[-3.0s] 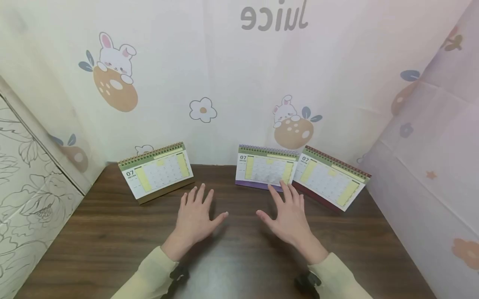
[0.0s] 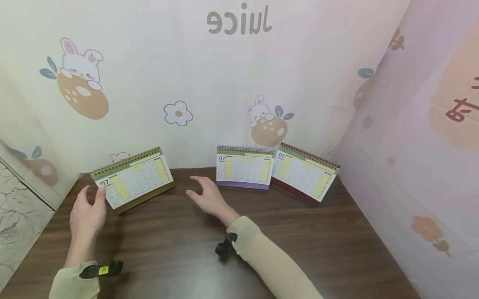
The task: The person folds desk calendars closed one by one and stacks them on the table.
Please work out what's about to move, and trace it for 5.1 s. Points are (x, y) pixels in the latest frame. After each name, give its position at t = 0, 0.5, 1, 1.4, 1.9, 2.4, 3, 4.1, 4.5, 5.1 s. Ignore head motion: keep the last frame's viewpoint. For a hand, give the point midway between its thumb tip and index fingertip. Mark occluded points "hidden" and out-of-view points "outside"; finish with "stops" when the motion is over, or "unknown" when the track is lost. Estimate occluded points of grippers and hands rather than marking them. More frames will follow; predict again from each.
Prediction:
desk calendar with tan base: (134, 180) (134, 180) (134, 180) (134, 180) (135, 179) (134, 178) (135, 179) (137, 181) (139, 181) (144, 186)
left hand: (96, 187) (97, 184) (100, 179) (105, 176) (100, 175) (104, 170) (102, 171) (104, 169) (108, 168) (120, 172)
right hand: (196, 184) (188, 179) (180, 169) (175, 160) (172, 156) (165, 153) (167, 153) (172, 159) (176, 161) (180, 169)

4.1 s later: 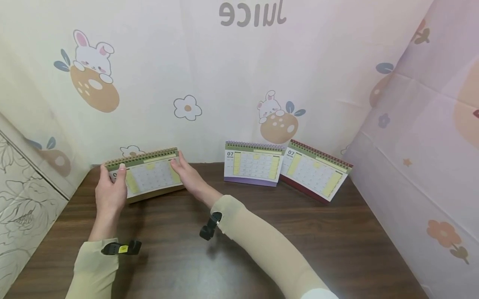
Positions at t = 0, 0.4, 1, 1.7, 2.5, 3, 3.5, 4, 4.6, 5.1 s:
desk calendar with tan base: (146, 175) (148, 176) (153, 181) (160, 188) (168, 200) (172, 203) (175, 207) stops
left hand: (115, 162) (119, 162) (129, 166) (139, 169) (143, 170) (149, 171) (158, 173) (161, 173) (162, 172) (157, 169)
right hand: (181, 154) (185, 156) (189, 165) (196, 182) (198, 205) (199, 217) (202, 225) (203, 230) (212, 223) (218, 223)

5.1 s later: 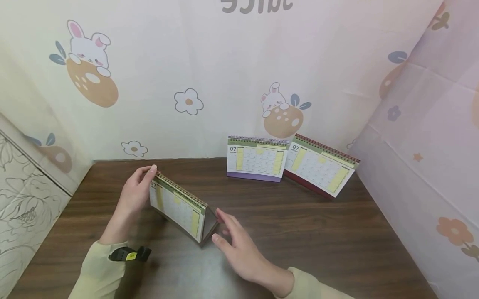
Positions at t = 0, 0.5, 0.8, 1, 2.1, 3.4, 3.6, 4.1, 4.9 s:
left hand: (158, 166) (160, 169) (161, 170) (163, 170) (162, 166) (162, 165) (161, 163) (155, 158) (145, 159)
right hand: (220, 221) (220, 221) (221, 218) (222, 217) (230, 200) (233, 178) (228, 177) (225, 176) (212, 183)

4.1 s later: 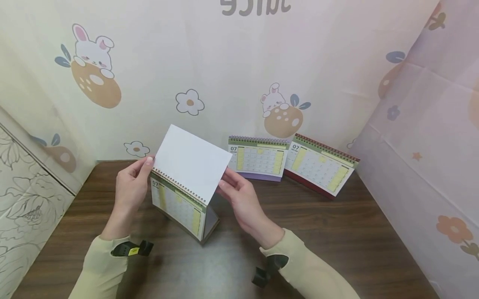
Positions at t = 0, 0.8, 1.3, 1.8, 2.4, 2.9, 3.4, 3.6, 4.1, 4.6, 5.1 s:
desk calendar with tan base: (180, 203) (180, 203) (178, 204) (178, 206) (177, 205) (173, 205) stops
left hand: (157, 157) (147, 158) (141, 160) (135, 163) (130, 169) (122, 177) (119, 180) (120, 181) (128, 183) (140, 185) (147, 185)
right hand: (225, 174) (212, 182) (208, 188) (200, 198) (195, 204) (194, 212) (193, 217) (193, 220) (193, 224) (194, 228) (198, 228)

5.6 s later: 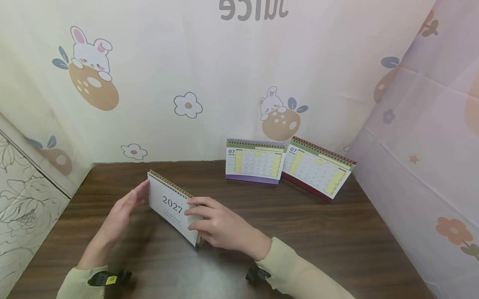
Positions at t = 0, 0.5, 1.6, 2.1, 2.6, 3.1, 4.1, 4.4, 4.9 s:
desk calendar with tan base: (174, 208) (175, 207) (177, 208) (177, 208) (177, 208) (177, 208) (178, 208) (180, 211) (183, 216)
left hand: (149, 187) (147, 187) (153, 187) (155, 186) (154, 184) (152, 182) (156, 184) (157, 185) (159, 191)
right hand: (199, 230) (201, 229) (213, 207) (213, 210) (215, 208) (217, 204) (223, 199) stops

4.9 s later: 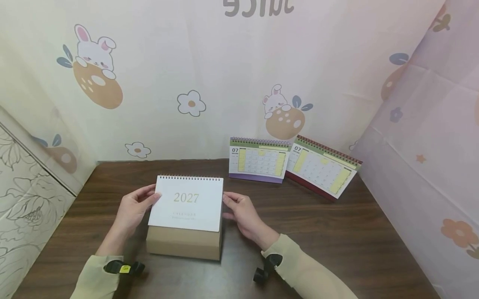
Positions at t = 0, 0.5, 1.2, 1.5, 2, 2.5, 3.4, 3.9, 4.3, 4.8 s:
desk calendar with tan base: (186, 215) (188, 220) (190, 225) stops
left hand: (163, 190) (165, 196) (172, 206) (172, 208) (174, 210) (174, 209) (191, 226) (195, 232) stops
right hand: (227, 196) (227, 196) (228, 203) (228, 204) (229, 204) (229, 205) (211, 230) unknown

